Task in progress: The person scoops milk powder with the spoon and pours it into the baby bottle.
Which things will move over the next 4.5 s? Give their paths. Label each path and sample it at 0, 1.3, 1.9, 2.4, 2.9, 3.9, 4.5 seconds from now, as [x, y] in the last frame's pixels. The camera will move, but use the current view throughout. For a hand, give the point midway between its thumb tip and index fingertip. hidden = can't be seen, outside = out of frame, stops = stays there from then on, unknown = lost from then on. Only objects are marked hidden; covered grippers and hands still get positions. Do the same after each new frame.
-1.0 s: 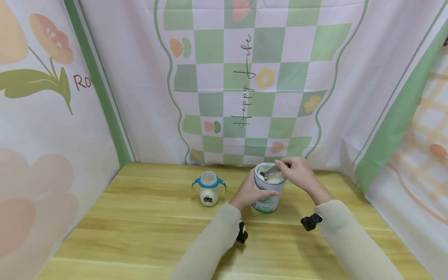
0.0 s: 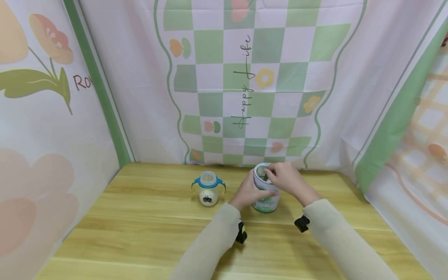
small metal measuring spoon: [266, 174] [274, 173] [276, 172] [276, 173] [276, 172] [274, 166] [262, 163]
left hand: [280, 179] [281, 180] [281, 179] [281, 180] [280, 179] [270, 173] [258, 166]
right hand: [278, 175] [294, 169] [296, 169] [296, 170] [298, 169] [298, 163] [288, 163]

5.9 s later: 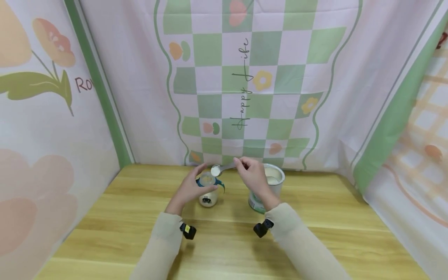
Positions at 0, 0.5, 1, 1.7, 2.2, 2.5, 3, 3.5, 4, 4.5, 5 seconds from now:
small metal measuring spoon: [223, 168] [217, 170] [214, 174] [212, 179] [212, 178] [213, 178] [213, 178] [213, 176] [220, 173] [230, 174] [244, 173]
right hand: [244, 165] [236, 167] [231, 172] [228, 185] [227, 186] [229, 187] [229, 185] [233, 181] [240, 174] [250, 172] [266, 170]

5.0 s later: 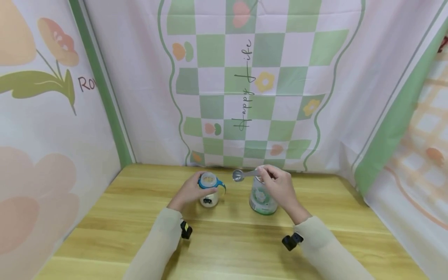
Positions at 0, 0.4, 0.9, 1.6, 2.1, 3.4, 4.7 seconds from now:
small metal measuring spoon: [246, 174] [261, 169] [274, 171] [276, 174] [276, 177] [267, 177] [266, 179]
left hand: [223, 180] [228, 175] [235, 172] [260, 175] [272, 176] [282, 179] [283, 180]
right hand: [268, 171] [285, 170] [297, 170] [296, 172] [292, 173] [281, 179] [281, 182]

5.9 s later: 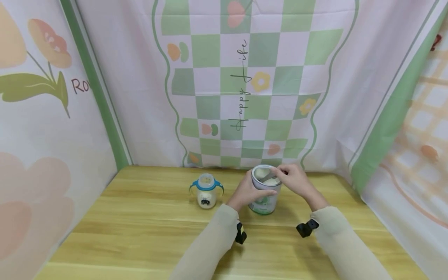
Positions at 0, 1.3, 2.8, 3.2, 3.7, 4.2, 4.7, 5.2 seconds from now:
small metal measuring spoon: [269, 177] [272, 174] [247, 166] [236, 167] [223, 167] [219, 169] [215, 172] [213, 178]
left hand: [282, 180] [276, 177] [245, 167] [230, 169] [221, 173] [220, 179] stops
right hand: [286, 175] [296, 170] [270, 162] [259, 164] [247, 164] [239, 166] [234, 169] [228, 179]

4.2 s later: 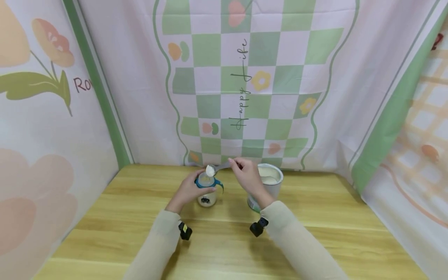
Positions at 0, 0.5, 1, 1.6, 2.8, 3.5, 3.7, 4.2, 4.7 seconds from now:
small metal measuring spoon: [218, 168] [215, 170] [213, 177] [212, 179] [213, 175] [220, 169] [223, 168] [233, 166] [247, 163]
left hand: [220, 178] [220, 180] [220, 180] [220, 180] [219, 180] [219, 180] [220, 181] [224, 176] [237, 173]
right hand: [238, 165] [234, 168] [228, 177] [228, 187] [231, 182] [239, 172] [242, 171] [254, 166] [268, 162]

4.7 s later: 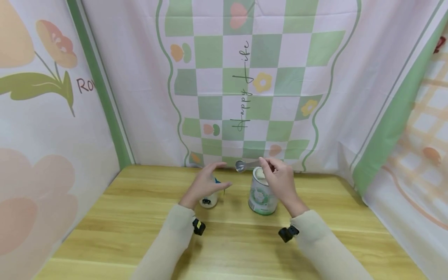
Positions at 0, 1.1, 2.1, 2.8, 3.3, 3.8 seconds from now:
small metal measuring spoon: [249, 165] [271, 171] [272, 179] stops
left hand: [238, 174] [263, 177] [273, 178] stops
right hand: [270, 164] [291, 168] [285, 174] [284, 172] [286, 169] [287, 168]

